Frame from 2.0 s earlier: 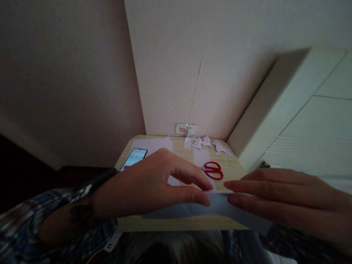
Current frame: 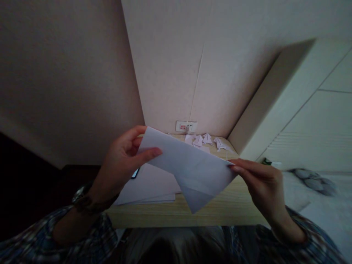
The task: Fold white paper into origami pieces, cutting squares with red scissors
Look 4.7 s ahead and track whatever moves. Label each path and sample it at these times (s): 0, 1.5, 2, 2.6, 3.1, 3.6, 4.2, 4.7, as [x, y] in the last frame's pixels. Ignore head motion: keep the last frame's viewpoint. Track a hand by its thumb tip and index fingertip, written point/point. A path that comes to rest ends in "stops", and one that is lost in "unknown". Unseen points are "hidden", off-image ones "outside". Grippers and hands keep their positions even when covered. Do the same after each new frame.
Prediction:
partly folded white paper sheet: [190, 166] [199, 199] [195, 204] [200, 193] [198, 187] [203, 207] [201, 196] [201, 188]
left hand: [164, 148]/[161, 139] [215, 169]/[214, 176] [220, 174]/[214, 184] [245, 187]/[221, 179] [215, 169]/[218, 178] [212, 173]/[212, 187] [207, 161]/[208, 170] unknown
right hand: [230, 165]/[225, 164] [217, 182]/[202, 181] [210, 189]/[208, 191] [213, 177]/[210, 184] [214, 177]/[210, 183] [214, 181]/[213, 186] [208, 174]/[208, 180] [206, 168]/[206, 174]

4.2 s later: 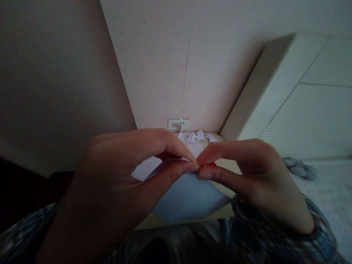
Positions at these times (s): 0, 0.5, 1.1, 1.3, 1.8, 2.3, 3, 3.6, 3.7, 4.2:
partly folded white paper sheet: [186, 195] [187, 186] [189, 185] [189, 184] [185, 180] [181, 183] [180, 171] [181, 167] [174, 168] [189, 166]
right hand: [194, 172]/[194, 178] [192, 166]/[192, 171] [192, 161]/[192, 171] [191, 164]/[193, 173] [194, 161]/[197, 172] [206, 163]/[206, 171] [202, 161]/[203, 169] [220, 154]/[216, 159] [231, 147]/[227, 152] [216, 163]/[204, 164]

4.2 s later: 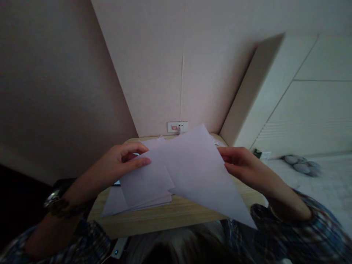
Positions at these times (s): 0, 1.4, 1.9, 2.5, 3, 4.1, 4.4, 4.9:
partly folded white paper sheet: [186, 169] [176, 145] [184, 155] [185, 188] [195, 201] [188, 182] [187, 179] [185, 170]
left hand: [153, 160]/[150, 161] [119, 140]/[120, 141] [130, 148]/[124, 145] [144, 169]/[148, 167] [136, 178]/[147, 166] [186, 163]/[190, 173] [190, 162]/[188, 176] [177, 159]/[175, 169]
right hand: [211, 164]/[201, 165] [214, 163]/[206, 162] [217, 161]/[209, 161] [217, 152]/[211, 152] [223, 151]/[218, 157] [208, 158]/[205, 167] [194, 167]/[195, 165] [196, 159]/[196, 159]

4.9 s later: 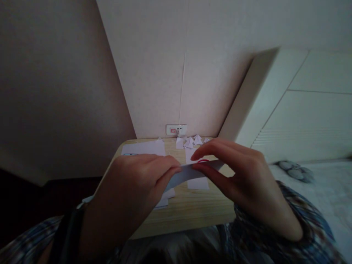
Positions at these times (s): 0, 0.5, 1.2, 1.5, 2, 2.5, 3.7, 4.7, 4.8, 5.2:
partly folded white paper sheet: [184, 173] [178, 176] [180, 171] [179, 166] [170, 181] [162, 188] [152, 194] stops
red-handled scissors: [201, 162] [201, 162] [201, 162] [201, 162] [201, 162] [186, 168] [144, 166] [129, 179] [123, 182] [121, 184]
left hand: [177, 162]/[175, 172] [172, 166]/[169, 176] [172, 165]/[175, 168] [146, 167]/[150, 169] [148, 181]/[150, 187] [140, 197]/[144, 189] [126, 214]/[141, 201] [125, 222]/[139, 205] stops
right hand: [196, 162]/[196, 163] [213, 156]/[213, 161] [221, 154]/[223, 161] [233, 151]/[236, 155] [202, 157]/[200, 157] [200, 170]/[196, 164] [151, 162]/[151, 160] [136, 177]/[133, 180] [136, 177]/[134, 179] [130, 181]/[129, 183]

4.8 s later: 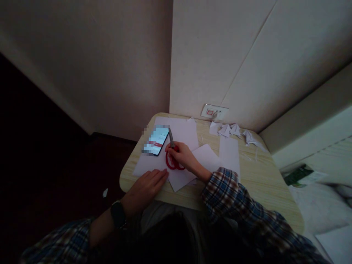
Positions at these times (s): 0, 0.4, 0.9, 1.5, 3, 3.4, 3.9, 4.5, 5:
partly folded white paper sheet: [190, 172] [190, 172] [190, 172] [190, 172] [189, 166] [186, 170] [188, 167] [189, 164] [189, 167]
red-handled scissors: [173, 150] [169, 152] [175, 150] [192, 143] [190, 139] [179, 144] [186, 138] [199, 128] [183, 140]
left hand: [157, 184]/[168, 176] [157, 183]/[168, 174] [156, 183]/[169, 175] [153, 183]/[168, 176] [170, 169]/[165, 166] [166, 173]/[168, 167] [167, 173]/[168, 168] [169, 172]/[165, 169] [169, 172]/[163, 169]
right hand: [170, 149]/[168, 150] [164, 151]/[163, 153] [167, 148]/[166, 150] [183, 139]/[182, 141] [185, 136]/[183, 137] [174, 143]/[171, 144] [178, 135]/[178, 135] [194, 125]/[191, 125] [179, 139]/[177, 140]

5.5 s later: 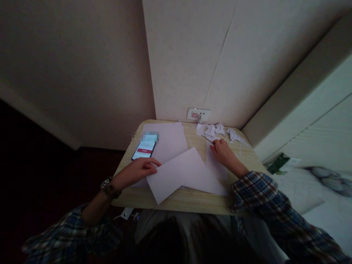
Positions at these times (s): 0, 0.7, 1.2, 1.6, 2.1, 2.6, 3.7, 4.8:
partly folded white paper sheet: [181, 172] [192, 165] [209, 124] [224, 95] [211, 87] [199, 96] [197, 101] [210, 95]
red-handled scissors: [214, 144] [231, 157] stops
left hand: [159, 171]/[161, 169] [168, 133]/[173, 135] unknown
right hand: [209, 147]/[211, 143] [237, 136]/[219, 136] [257, 106]/[252, 105] [256, 89]/[248, 92] [237, 82]/[233, 86] [223, 88]/[221, 92] [234, 95]/[223, 94] [247, 85]/[244, 96]

